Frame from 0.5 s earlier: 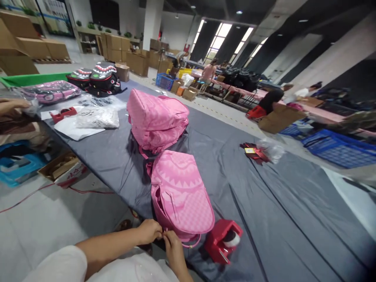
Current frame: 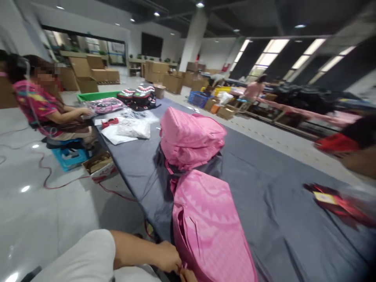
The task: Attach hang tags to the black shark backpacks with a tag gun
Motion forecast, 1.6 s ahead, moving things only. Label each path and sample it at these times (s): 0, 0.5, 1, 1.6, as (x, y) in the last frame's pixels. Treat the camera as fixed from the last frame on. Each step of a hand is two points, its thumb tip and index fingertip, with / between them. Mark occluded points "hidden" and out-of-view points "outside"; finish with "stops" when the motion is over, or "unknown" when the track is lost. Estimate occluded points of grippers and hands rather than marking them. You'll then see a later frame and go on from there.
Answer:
left hand: (174, 272)/(175, 271) (176, 275)/(175, 272) (174, 266)/(174, 267) (179, 263)/(179, 266)

